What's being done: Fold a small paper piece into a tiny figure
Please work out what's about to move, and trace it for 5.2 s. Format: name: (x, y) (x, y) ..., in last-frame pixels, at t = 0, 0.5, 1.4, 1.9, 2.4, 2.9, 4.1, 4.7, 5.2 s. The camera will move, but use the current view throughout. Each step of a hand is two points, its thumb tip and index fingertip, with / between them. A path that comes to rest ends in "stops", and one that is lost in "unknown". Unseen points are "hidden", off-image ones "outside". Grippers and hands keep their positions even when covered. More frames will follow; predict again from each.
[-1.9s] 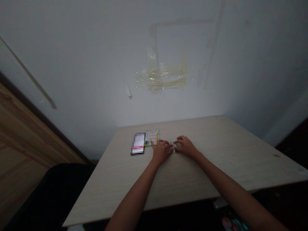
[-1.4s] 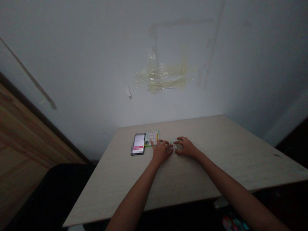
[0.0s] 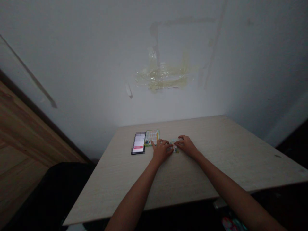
right hand: (177, 144)/(175, 143) (176, 142)/(174, 140) (175, 144)/(175, 142) (175, 147)/(175, 142) (176, 150)/(175, 143) (177, 152)/(175, 142) (176, 143)/(175, 141) stops

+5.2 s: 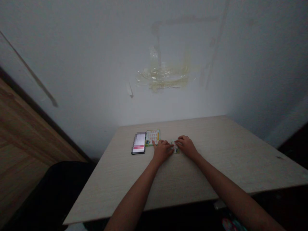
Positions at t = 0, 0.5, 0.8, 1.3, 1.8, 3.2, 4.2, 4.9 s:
small printed paper piece: (175, 148) (175, 147) (174, 147) (175, 147) (175, 147) (175, 147) (172, 146) (170, 140)
left hand: (174, 150)/(174, 146) (174, 150)/(174, 146) (174, 150)/(174, 146) (174, 150)/(174, 146) (173, 150)/(174, 146) (173, 150)/(174, 146) (173, 149)/(169, 143) (165, 143)/(168, 138)
right hand: (177, 144)/(175, 142) (176, 145)/(176, 142) (176, 147)/(175, 142) (177, 150)/(175, 142) (177, 152)/(175, 142) (177, 142)/(175, 139) (179, 144)/(177, 141) (180, 143)/(177, 140)

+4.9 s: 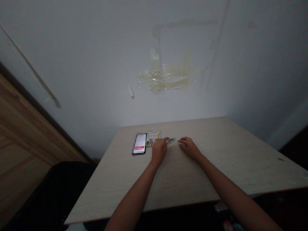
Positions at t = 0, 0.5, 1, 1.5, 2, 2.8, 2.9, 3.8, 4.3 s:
left hand: (166, 144)/(168, 139) (171, 149)/(171, 147) (171, 150)/(172, 149) (171, 148)/(172, 147) (170, 146)/(172, 147) (171, 148)/(172, 148) (170, 149)/(172, 148) (171, 150)/(174, 146) (171, 150)/(173, 146)

